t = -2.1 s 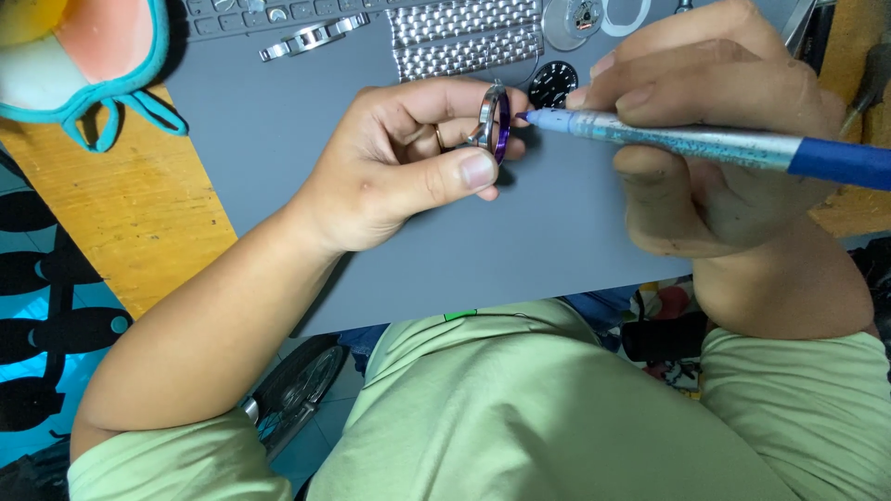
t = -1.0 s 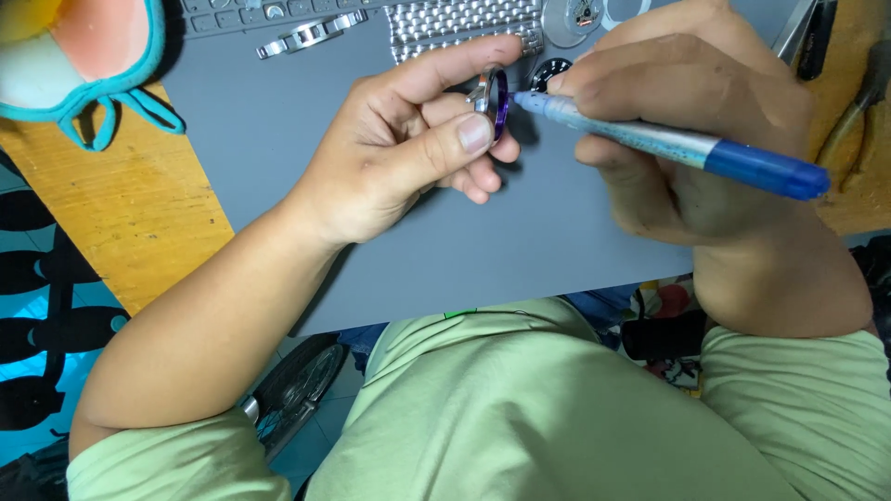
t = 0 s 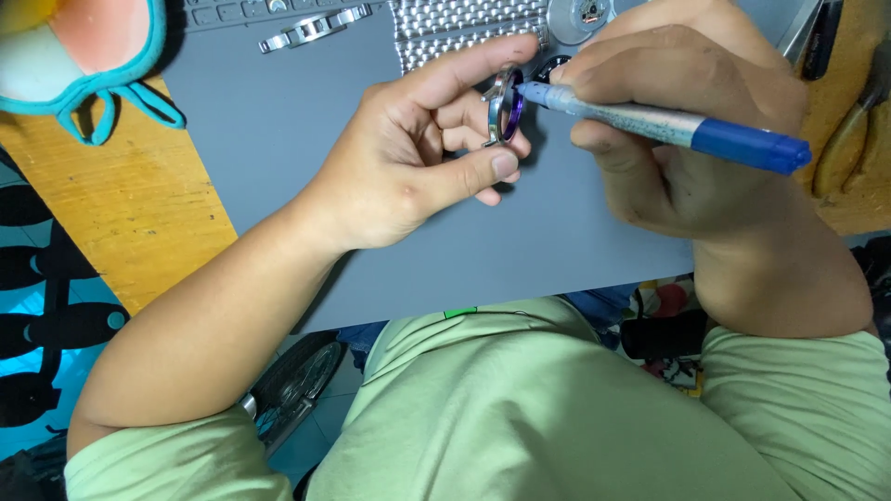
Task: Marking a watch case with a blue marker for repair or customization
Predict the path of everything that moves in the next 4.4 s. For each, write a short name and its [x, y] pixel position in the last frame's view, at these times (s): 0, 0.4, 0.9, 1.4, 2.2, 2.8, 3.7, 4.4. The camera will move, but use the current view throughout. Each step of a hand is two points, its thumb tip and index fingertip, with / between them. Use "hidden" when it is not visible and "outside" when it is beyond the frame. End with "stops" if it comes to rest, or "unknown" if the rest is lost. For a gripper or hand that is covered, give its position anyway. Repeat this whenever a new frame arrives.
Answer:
blue and silver marker: [660, 125] [671, 124] [669, 118] [661, 136] [649, 142] [649, 146] [644, 148] [647, 161]
left hand: [513, 171]/[523, 48] [517, 162]/[512, 51] [520, 167]/[517, 58] [517, 170]/[515, 61] [513, 159]/[512, 59] [513, 160]/[513, 66] [511, 154]/[514, 90] [485, 115]/[490, 151]
right hand: [584, 141]/[576, 87] [587, 149]/[595, 90] [582, 138]/[588, 88] [574, 150]/[564, 103] [569, 140]/[558, 100] [570, 142]/[559, 102] [576, 145]/[557, 100] [577, 164]/[574, 113]

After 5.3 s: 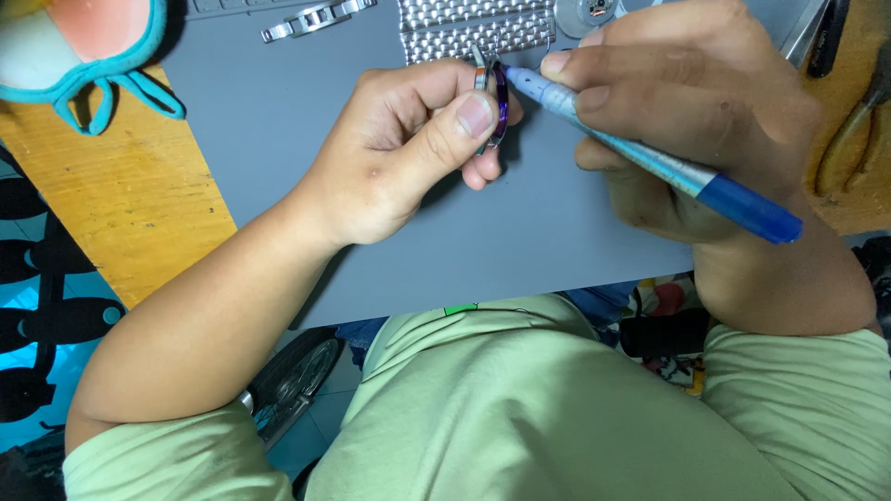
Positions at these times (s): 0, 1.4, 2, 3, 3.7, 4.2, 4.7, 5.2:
metal watch case with purple-inked rim: [493, 106] [492, 107] [451, 104] [568, 215] [577, 184] [575, 187] [531, 175] [508, 144]
blue and silver marker: [647, 153] [630, 163] [731, 180] [707, 162] [678, 147] [672, 154] [613, 145] [757, 219]
left hand: [486, 102]/[494, 146] [485, 106]/[494, 145] [405, 61]/[486, 136] [512, 371]/[463, 353] unknown
right hand: [584, 154]/[584, 105] [574, 164]/[569, 113] [653, 196]/[666, 125] [559, 270]/[666, 187] [547, 238]/[642, 167] [545, 238]/[640, 174] [518, 238]/[585, 166] [683, 236]/[675, 171]

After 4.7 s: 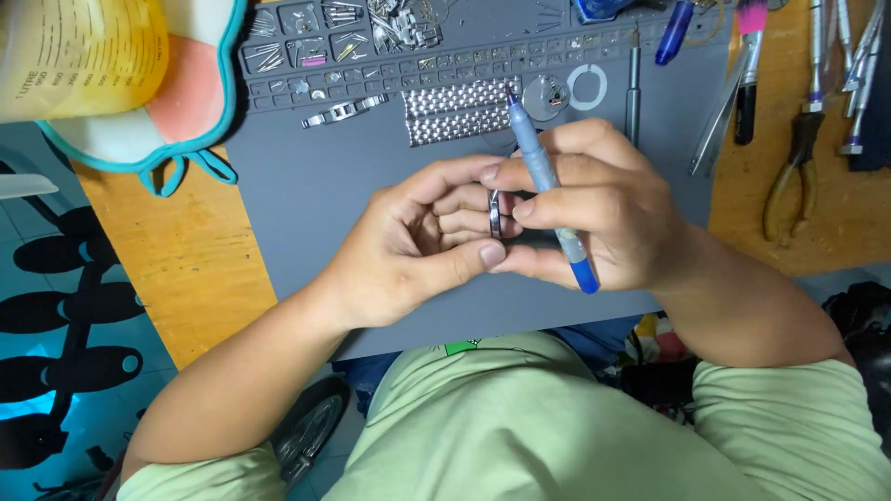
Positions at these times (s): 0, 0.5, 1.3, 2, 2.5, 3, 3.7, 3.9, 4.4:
metal watch case with purple-inked rim: [494, 214] [476, 193] [482, 201] [482, 202] [483, 207] [484, 205] [489, 218] [478, 211] [473, 218]
blue and silver marker: [550, 192] [643, 239] [599, 239] [597, 234] [597, 235] [596, 222] [605, 188] [601, 186] [608, 191]
left hand: [495, 257]/[503, 170] [477, 242]/[480, 149] [482, 242]/[489, 157] [480, 236]/[495, 163] [480, 232]/[498, 174] [484, 229]/[495, 176] [484, 233]/[509, 194] [473, 233]/[486, 172] [460, 225]/[495, 194]
right hand: [489, 264]/[528, 206] [596, 252]/[588, 207] [553, 249]/[537, 217] [549, 241]/[532, 214] [548, 243]/[531, 210] [535, 225]/[531, 194] [544, 214]/[540, 187] [540, 211]/[549, 172] [539, 216]/[544, 181]

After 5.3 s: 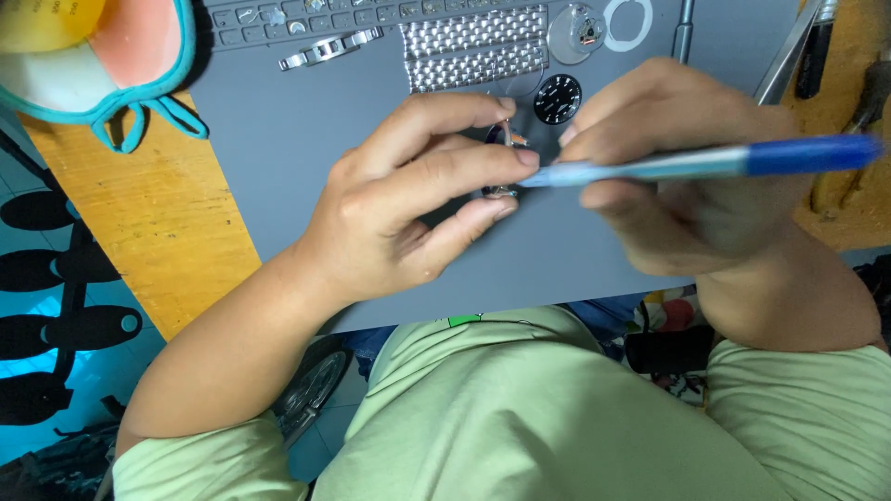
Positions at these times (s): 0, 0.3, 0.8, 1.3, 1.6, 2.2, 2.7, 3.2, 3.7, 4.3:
metal watch case with purple-inked rim: [503, 153] [490, 173] [484, 197] [498, 183] [496, 178] [499, 186] [512, 201] stops
blue and silver marker: [696, 164] [769, 127] [757, 145] [732, 189] [693, 211] [674, 219] [682, 187] [682, 178] [680, 182] [690, 168]
left hand: [504, 197]/[522, 161] [504, 219]/[487, 158] [492, 252]/[441, 166] [512, 238]/[456, 135] [522, 227]/[466, 130] [514, 221]/[488, 153] [501, 209]/[523, 182] [483, 207]/[533, 191] [485, 204]/[527, 188] [493, 211]/[528, 191]
right hand: [603, 179]/[609, 136] [802, 158]/[790, 102] [761, 175]/[739, 133] [662, 213]/[678, 157] [594, 219]/[604, 168] [573, 221]/[582, 179] [580, 208]/[582, 161] stops

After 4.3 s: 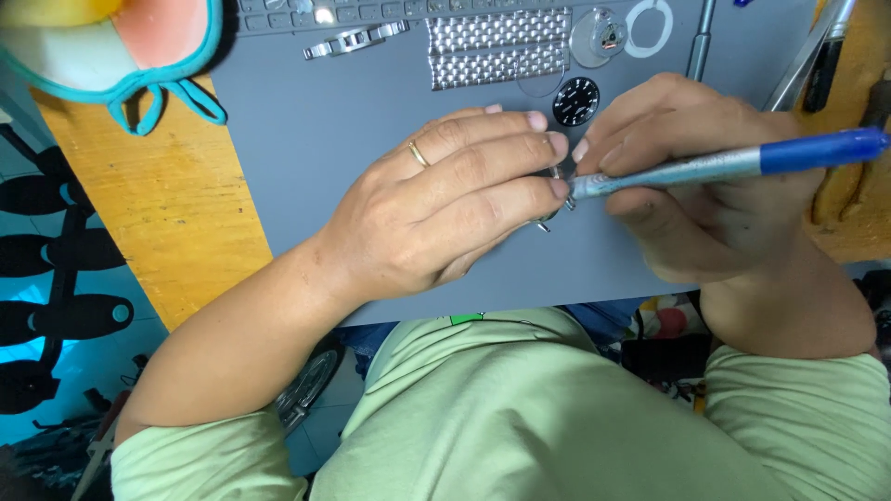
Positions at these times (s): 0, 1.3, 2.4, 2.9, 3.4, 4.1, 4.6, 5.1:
metal watch case with purple-inked rim: [551, 195] [535, 189] [549, 170] [551, 174] [548, 191] [514, 182] stops
blue and silver marker: [724, 166] [686, 176] [707, 196] [711, 190] [739, 170] [660, 228] [649, 232] [645, 235]
left hand: [529, 201]/[563, 183] [521, 225]/[561, 168] [538, 219]/[566, 169] [540, 224]/[562, 164] [510, 231]/[550, 146] [472, 154]/[542, 149] [469, 145]/[540, 146] [473, 145]/[540, 145]
right hand: [615, 200]/[613, 159] [607, 196]/[611, 160] [617, 195]/[621, 157] [620, 206]/[620, 165] [659, 210]/[639, 174] [600, 221]/[607, 197] [601, 211]/[605, 200] [592, 209]/[602, 203]

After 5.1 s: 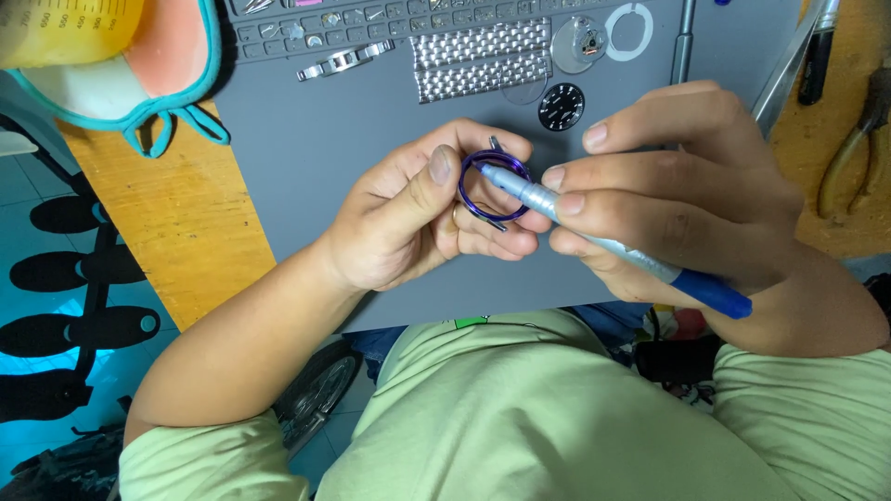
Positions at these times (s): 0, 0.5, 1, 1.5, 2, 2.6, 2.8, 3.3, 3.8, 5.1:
metal watch case with purple-inked rim: [494, 185] [496, 179] [497, 177] [500, 177] [500, 177] [505, 200] stops
blue and silver marker: [613, 239] [655, 236] [671, 232] [638, 227] [639, 229] [666, 263] [645, 265] [638, 264] [641, 269] [655, 261]
left hand: [451, 156]/[520, 153] [456, 162]/[511, 148] [460, 164]/[501, 145] [459, 166]/[505, 148] [459, 162]/[509, 145] [460, 214]/[513, 154] [462, 222]/[513, 158] [460, 220]/[511, 156] [468, 218]/[512, 158] [470, 218]/[505, 160]
right hand: [561, 215]/[571, 209] [598, 221]/[598, 190] [597, 220]/[602, 182] [584, 217]/[581, 183] [583, 215]/[583, 183] [604, 264]/[620, 226] [592, 263]/[605, 232] [584, 263]/[592, 230] [581, 270]/[587, 237] [582, 265]/[594, 223]

